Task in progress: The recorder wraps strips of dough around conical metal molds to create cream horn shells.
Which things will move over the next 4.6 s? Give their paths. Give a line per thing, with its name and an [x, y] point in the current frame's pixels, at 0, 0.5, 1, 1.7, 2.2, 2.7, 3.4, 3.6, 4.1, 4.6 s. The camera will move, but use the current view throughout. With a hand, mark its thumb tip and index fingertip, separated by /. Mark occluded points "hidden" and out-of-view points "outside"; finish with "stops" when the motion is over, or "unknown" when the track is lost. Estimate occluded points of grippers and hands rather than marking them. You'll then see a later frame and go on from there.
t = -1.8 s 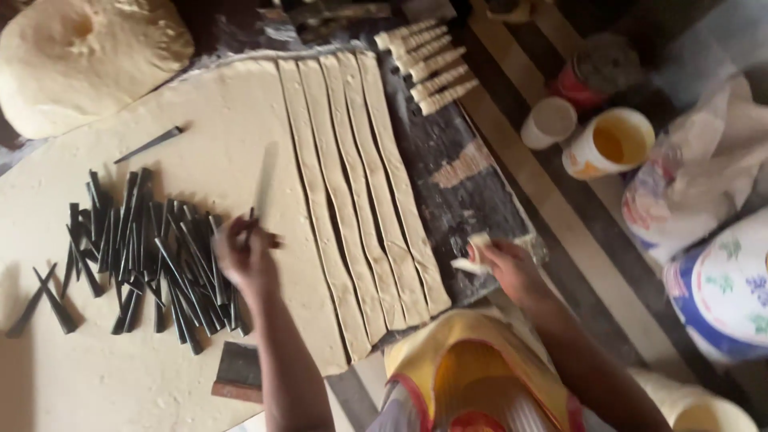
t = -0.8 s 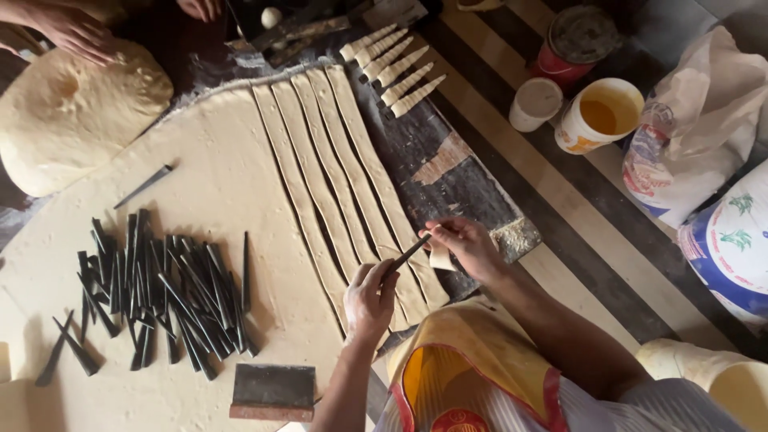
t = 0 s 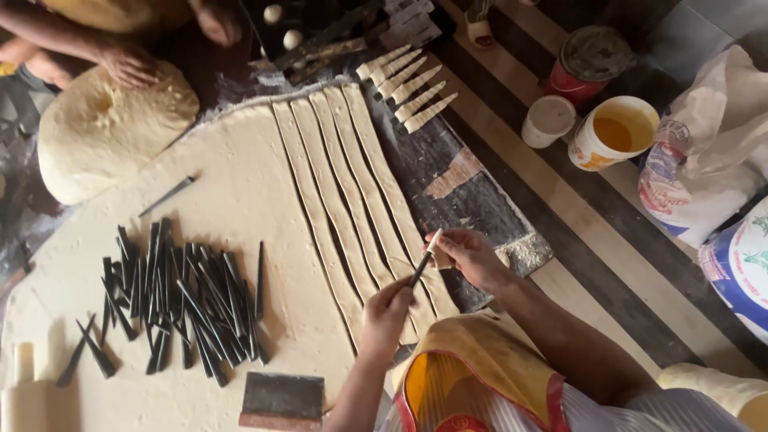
dark metal cone mold: [424, 262] [427, 260] [423, 258] [417, 266] [420, 259] [421, 250] [394, 239] [352, 240] [333, 251] [337, 243]
short dough strip: [439, 251] [438, 247] [438, 240] [433, 241] [428, 237] [430, 240] [403, 234] [354, 233] [335, 246] [339, 238]
long dough strip: [394, 199] [394, 199] [394, 199] [394, 199] [394, 199] [394, 199] [394, 199] [394, 199] [406, 188] [385, 209]
left hand: [407, 293]/[413, 280] [410, 290]/[411, 276] [406, 284]/[406, 272] [396, 282]/[405, 280] [402, 280]/[403, 277] [412, 279]/[403, 268] [383, 267]/[381, 250] [347, 260]/[339, 252] [330, 268]/[320, 259] [335, 261]/[326, 254]
right hand: [442, 242]/[430, 240] [439, 247]/[427, 244] [438, 248]/[429, 241] [430, 251]/[420, 247] [425, 256]/[415, 253] [421, 263]/[411, 253] [410, 265]/[401, 258] [398, 192]/[400, 189] [379, 88]/[382, 86] [417, 193]/[410, 183]

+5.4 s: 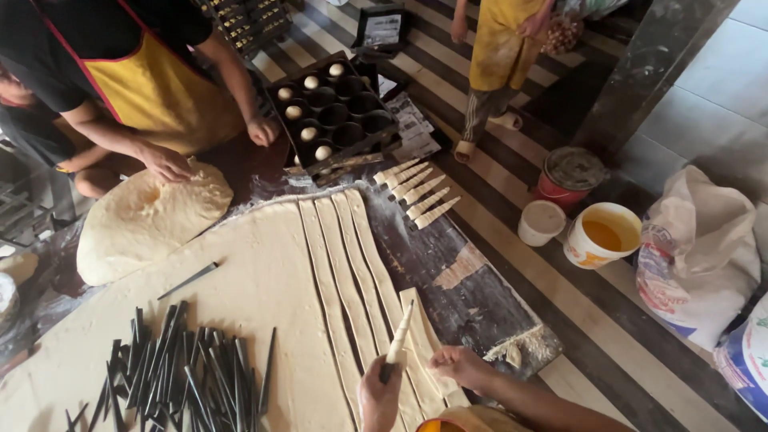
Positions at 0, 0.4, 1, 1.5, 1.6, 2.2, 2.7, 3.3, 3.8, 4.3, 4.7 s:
dark metal cone mold: [397, 341] [421, 347] [423, 347] [407, 341] [408, 348] [414, 346] [421, 346] [429, 348] [432, 352] [442, 344] [436, 344]
short dough strip: [400, 334] [424, 340] [427, 338] [408, 332] [409, 340] [415, 337] [424, 338] [434, 339] [438, 343] [448, 336] [445, 334]
long dough strip: [427, 348] [425, 332] [438, 363] [435, 354] [434, 360] stops
left hand: [399, 365]/[392, 359] [422, 370]/[413, 363] [429, 375]/[420, 367] [414, 376]/[415, 370] [414, 378]/[413, 372] [428, 376]/[418, 365] [424, 376]/[409, 365] [424, 376]/[414, 362] [425, 380]/[415, 361] [418, 381]/[416, 378] [415, 375]/[405, 369]
right hand: [435, 371]/[430, 364] [426, 378]/[426, 372] [434, 369]/[433, 360] [437, 380]/[431, 375] [439, 380]/[430, 377] [432, 373]/[432, 367] [434, 371]/[427, 367] [434, 380]/[428, 382] [432, 383]/[426, 384] [435, 371]/[428, 370] [429, 367]/[421, 362]

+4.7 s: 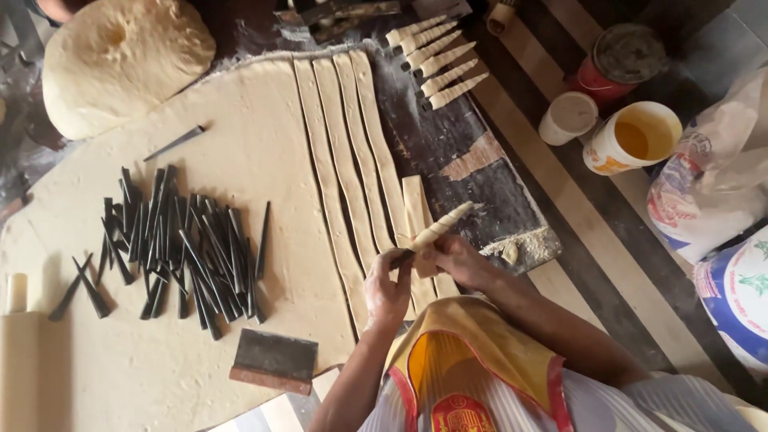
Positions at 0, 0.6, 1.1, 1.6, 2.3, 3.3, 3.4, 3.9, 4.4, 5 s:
dark metal cone mold: [434, 232] [425, 229] [432, 233] [430, 227] [423, 229] [430, 224] [432, 220] [441, 228] [417, 252] [451, 187]
short dough strip: [445, 223] [435, 221] [443, 224] [439, 216] [433, 217] [437, 212] [439, 208] [449, 214] [419, 242] [455, 177]
long dough strip: [425, 251] [421, 253] [422, 254] [422, 249] [423, 253] [427, 251] [430, 253] [425, 259] [438, 272] [460, 244]
left hand: [407, 258]/[397, 252] [401, 259]/[389, 255] [401, 261]/[396, 259] [399, 258]/[399, 259] [403, 260]/[396, 258] [409, 261]/[409, 262] [416, 262]/[410, 261] [423, 273]/[419, 272] [430, 270]/[416, 258] [453, 203]/[437, 197]
right hand: [422, 252]/[414, 245] [420, 253]/[410, 252] [421, 257]/[409, 243] [422, 251]/[414, 248] [422, 257]/[415, 254] [425, 257]/[417, 249] [424, 259]/[415, 251] [438, 263]/[428, 259] [437, 282]/[427, 277] [450, 224]/[441, 222]

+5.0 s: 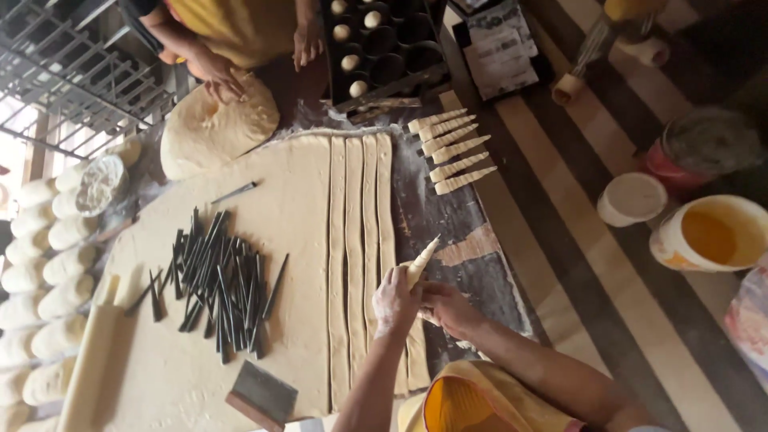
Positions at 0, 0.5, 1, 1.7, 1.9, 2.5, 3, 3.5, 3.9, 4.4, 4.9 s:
dark metal cone mold: [419, 265] [479, 201] [439, 197] stops
dark metal cone mold: [275, 287] [275, 287] [275, 287] [267, 262] [270, 261] [343, 295] [358, 291] [354, 331] [347, 338] stops
short dough strip: [424, 257] [484, 196] [444, 196] stops
long dough strip: [422, 318] [427, 305] [417, 311] [407, 286] [402, 290] [345, 329] [376, 324] [375, 330] [369, 326] [366, 325] [362, 323]
left hand: [421, 279]/[408, 270] [464, 218]/[461, 207] [417, 255]/[412, 238] [264, 287]/[260, 275] [264, 281]/[263, 272] [346, 315]/[351, 315] [352, 321]/[356, 315] [334, 344]/[343, 328] [336, 350]/[345, 340] [332, 351]/[339, 339] [331, 359]/[334, 339]
right hand: [417, 298]/[409, 293] [469, 242]/[467, 227] [433, 314]/[430, 296] [429, 272]/[430, 265] [420, 277]/[418, 267] [340, 336]/[345, 304] [375, 335]/[374, 332] [387, 328]/[384, 317] [379, 323]/[372, 320] [373, 318]/[367, 315] [368, 317]/[361, 316]

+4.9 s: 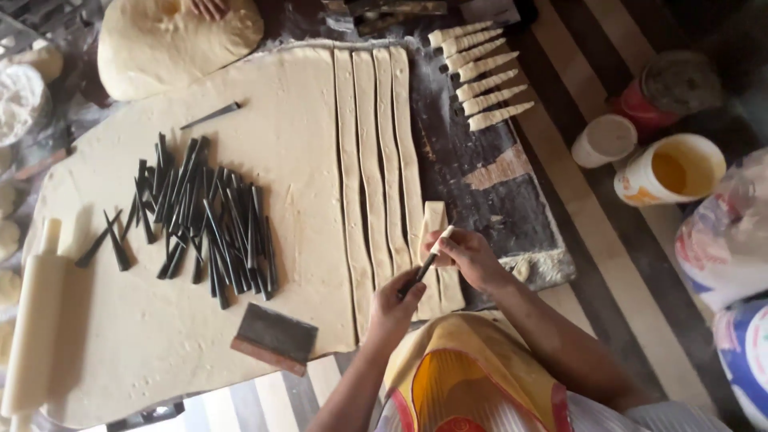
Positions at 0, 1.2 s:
dark metal cone mold: [427, 263] [462, 247]
left hand: [417, 287]/[414, 268] [443, 279]/[438, 273]

